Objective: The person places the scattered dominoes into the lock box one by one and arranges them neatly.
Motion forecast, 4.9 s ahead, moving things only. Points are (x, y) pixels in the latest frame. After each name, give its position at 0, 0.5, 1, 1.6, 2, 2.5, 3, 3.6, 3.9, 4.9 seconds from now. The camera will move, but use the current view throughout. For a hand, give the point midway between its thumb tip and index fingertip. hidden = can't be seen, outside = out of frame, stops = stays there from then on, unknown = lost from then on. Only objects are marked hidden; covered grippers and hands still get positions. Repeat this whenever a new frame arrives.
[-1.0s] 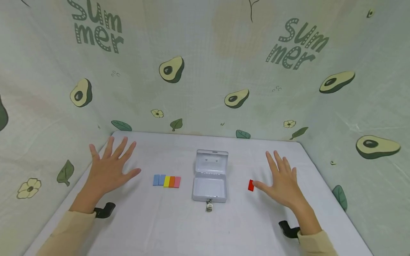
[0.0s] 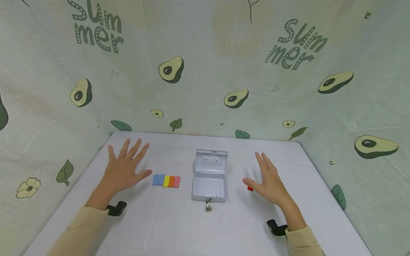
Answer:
left hand: (148, 160) (155, 161) (161, 164) (171, 169) (175, 171) (178, 172) (180, 173) (181, 176) (180, 179) (178, 183)
right hand: (253, 167) (247, 168) (244, 170) (241, 171) (237, 173) (234, 175) (231, 178) (227, 184) (227, 185) (228, 187)

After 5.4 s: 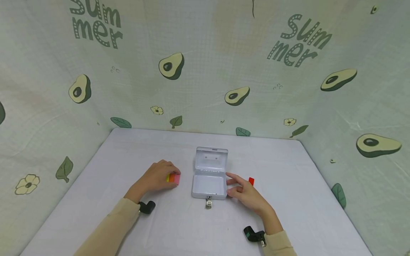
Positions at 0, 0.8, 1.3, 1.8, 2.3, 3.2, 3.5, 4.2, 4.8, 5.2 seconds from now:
pink domino: (177, 179) (178, 178) (182, 175) (189, 174) (198, 174) (209, 180) (212, 181) (216, 183) (220, 183) (221, 184)
left hand: (178, 182) (179, 181) (184, 177) (190, 177) (200, 178) (212, 183) (214, 184) (220, 186) (223, 186) (224, 186)

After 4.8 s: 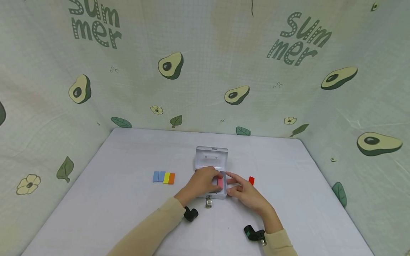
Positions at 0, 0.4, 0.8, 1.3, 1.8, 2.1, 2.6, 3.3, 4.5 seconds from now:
left hand: (223, 186) (224, 186) (224, 186) (225, 187) (225, 187) (224, 185) (210, 176) (186, 172) (172, 182)

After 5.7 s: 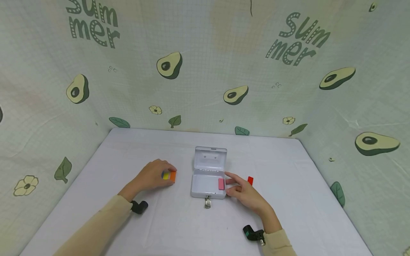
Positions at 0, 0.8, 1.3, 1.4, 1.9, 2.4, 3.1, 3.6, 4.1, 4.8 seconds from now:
orange domino: (173, 176) (182, 174) (191, 173) (193, 173) (201, 175) (206, 177) (211, 179) (213, 181) stops
left hand: (173, 180) (183, 178) (192, 177) (194, 177) (202, 179) (208, 181) (214, 183) (217, 185) stops

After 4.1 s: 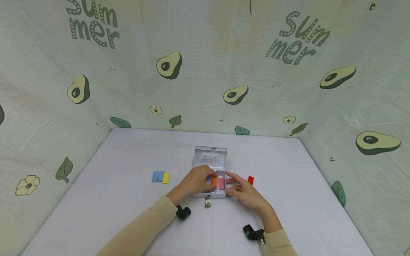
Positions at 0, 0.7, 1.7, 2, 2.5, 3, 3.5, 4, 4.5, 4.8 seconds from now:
left hand: (218, 185) (219, 185) (220, 186) (219, 186) (219, 186) (219, 184) (212, 180) (197, 175) (179, 175) (171, 178)

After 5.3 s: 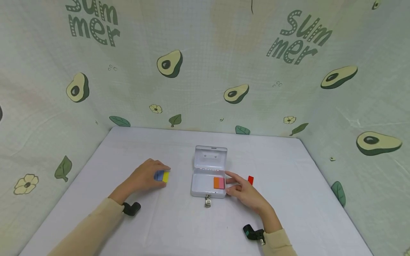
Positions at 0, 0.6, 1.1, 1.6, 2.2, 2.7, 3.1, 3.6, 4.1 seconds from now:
yellow domino: (166, 177) (166, 177) (166, 176) (167, 176) (170, 174) (179, 172) (187, 171) (194, 173) (199, 174)
left hand: (167, 179) (167, 180) (167, 180) (167, 179) (171, 177) (180, 176) (189, 175) (196, 176) (202, 178)

